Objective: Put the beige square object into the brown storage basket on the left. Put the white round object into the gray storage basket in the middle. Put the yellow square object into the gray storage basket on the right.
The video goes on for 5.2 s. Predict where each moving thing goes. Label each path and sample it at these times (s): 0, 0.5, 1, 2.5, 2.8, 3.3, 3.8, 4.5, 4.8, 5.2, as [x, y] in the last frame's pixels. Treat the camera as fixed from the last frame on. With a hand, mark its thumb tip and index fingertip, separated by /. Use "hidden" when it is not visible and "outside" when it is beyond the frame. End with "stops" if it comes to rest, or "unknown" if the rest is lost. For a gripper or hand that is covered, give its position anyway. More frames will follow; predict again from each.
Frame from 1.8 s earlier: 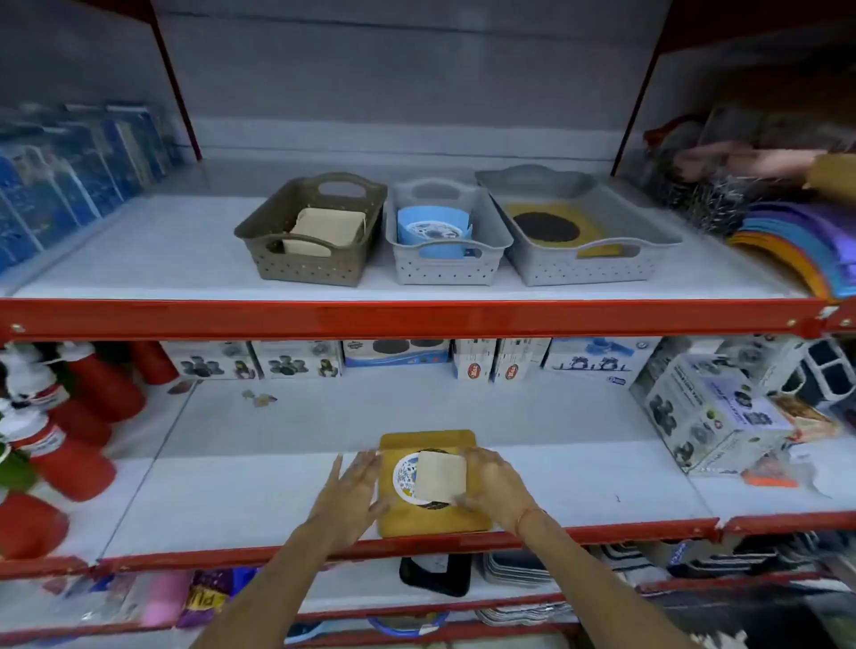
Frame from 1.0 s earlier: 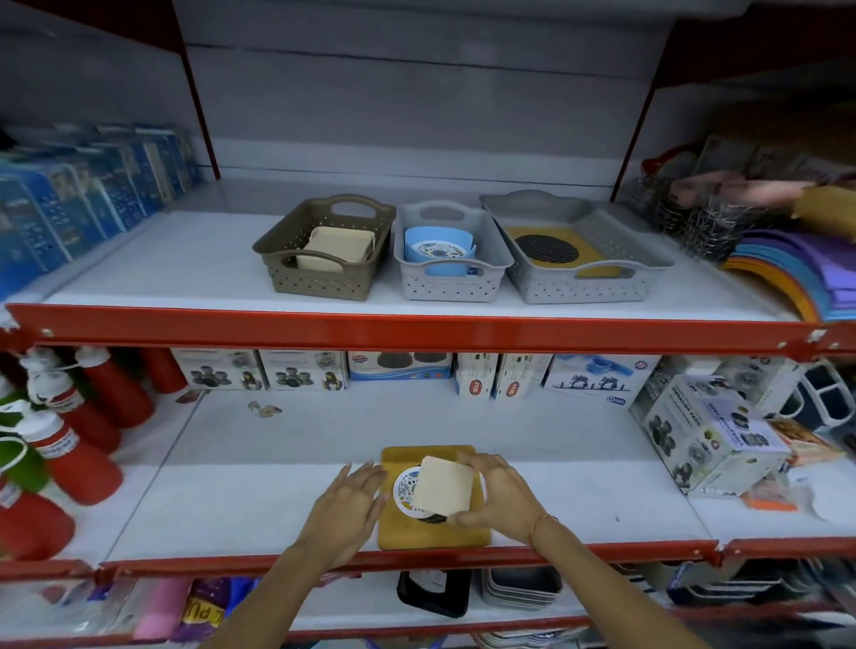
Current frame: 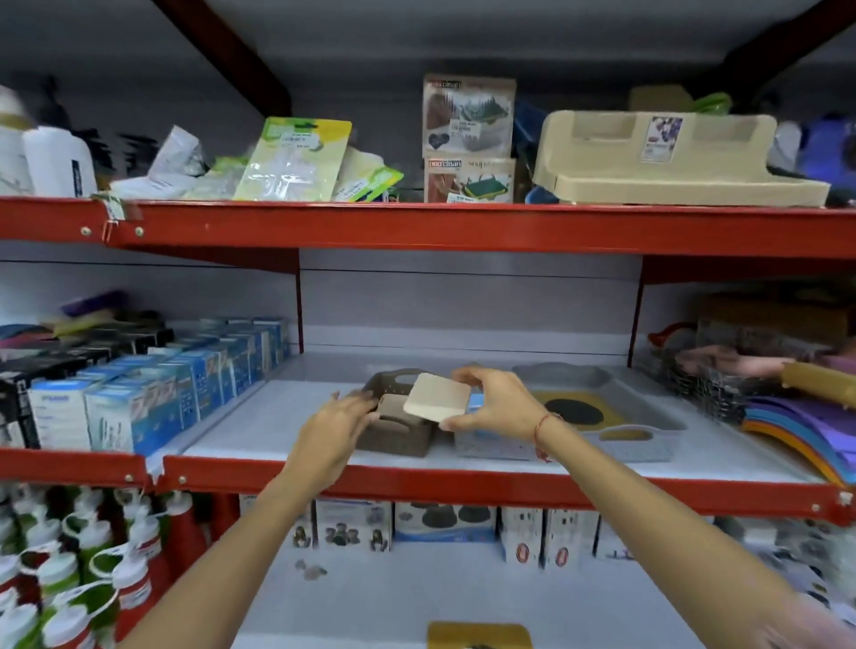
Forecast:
beige square lid: [437, 397] [395, 409] stops
white round perforated strainer: outside outside outside [504, 625] [513, 537] [498, 395] [482, 411] stops
left hand: [376, 411]/[377, 397] [372, 415]/[368, 410] [388, 456]/[398, 425] [450, 618]/[446, 604] [452, 531]/[458, 503] [464, 413]/[450, 426] [465, 413]/[449, 435] [471, 601]/[476, 589] outside outside
right hand: [443, 423]/[453, 374] [404, 419]/[401, 406] [454, 417]/[445, 417] outside/[506, 576] [511, 581]/[514, 491] [487, 407]/[501, 393] [477, 395]/[486, 413] [512, 588]/[501, 603] outside outside/[533, 647]

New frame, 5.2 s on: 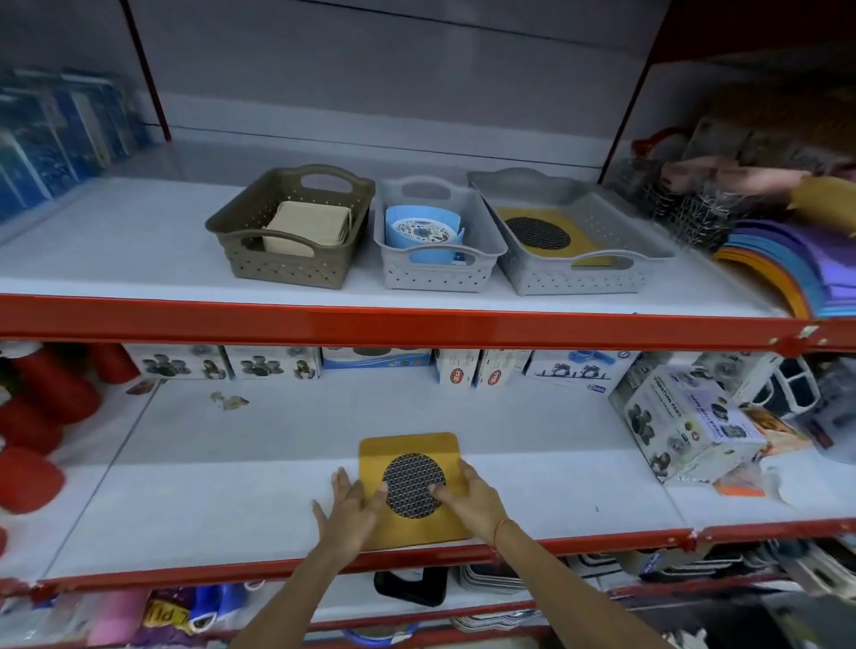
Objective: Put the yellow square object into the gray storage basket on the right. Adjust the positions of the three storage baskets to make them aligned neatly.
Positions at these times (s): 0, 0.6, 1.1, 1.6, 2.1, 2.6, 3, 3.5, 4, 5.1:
yellow square mat with black mesh: [413, 487] [431, 517] [565, 435] [641, 186] [574, 211] [558, 222] [555, 219] [538, 229] stops
left hand: [385, 482]/[362, 477] [404, 549]/[371, 478] [492, 499]/[427, 334] [630, 192]/[547, 228] [563, 226]/[533, 241] [531, 228]/[521, 216] [553, 187]/[519, 181] [446, 81]/[414, 140] [441, 87]/[425, 141] [403, 56]/[382, 134]
right hand: [431, 486]/[459, 456] [461, 515]/[488, 446] [567, 534]/[569, 352] [679, 207]/[646, 204] [608, 240]/[590, 219] [591, 251]/[576, 243] [583, 218]/[571, 203] [459, 172]/[444, 178] [451, 148]/[450, 174] [452, 91]/[450, 118]

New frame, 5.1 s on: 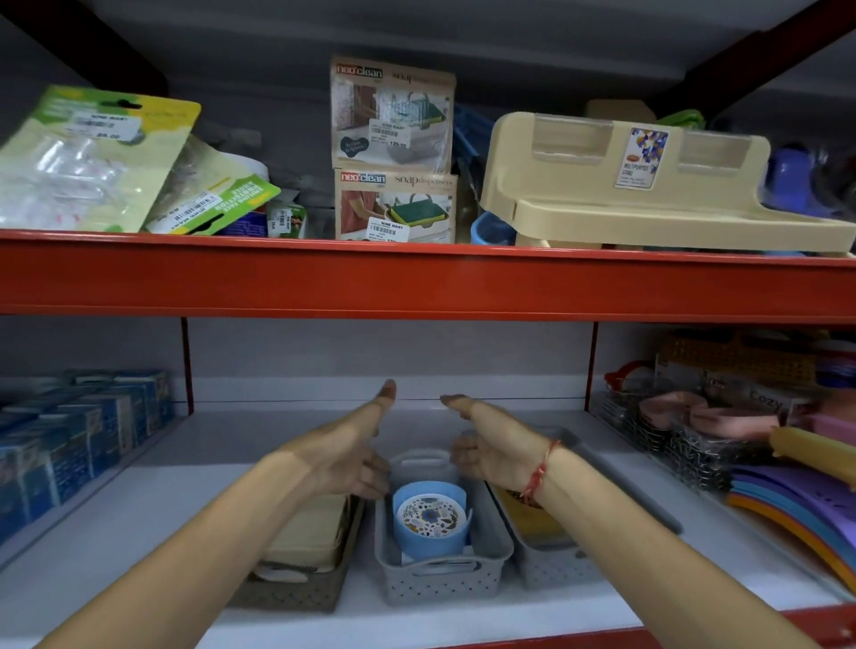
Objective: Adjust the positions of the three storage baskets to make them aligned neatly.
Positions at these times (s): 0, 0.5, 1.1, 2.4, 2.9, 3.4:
brown storage basket: [305, 549] [305, 549] [305, 549] [287, 554] [288, 564] [284, 580]
small gray storage basket: [440, 533] [440, 533] [440, 533] [420, 555] [438, 572] [445, 587]
left hand: [395, 384]/[379, 427] [259, 395]/[265, 456] [284, 406]/[284, 471] [327, 600]/[365, 568] [319, 620]/[355, 582] outside/[385, 578]
right hand: [438, 402]/[438, 410] [298, 443]/[315, 453] [300, 448]/[297, 472] [405, 618]/[386, 600] [395, 613]/[381, 588] [537, 571]/[524, 554]

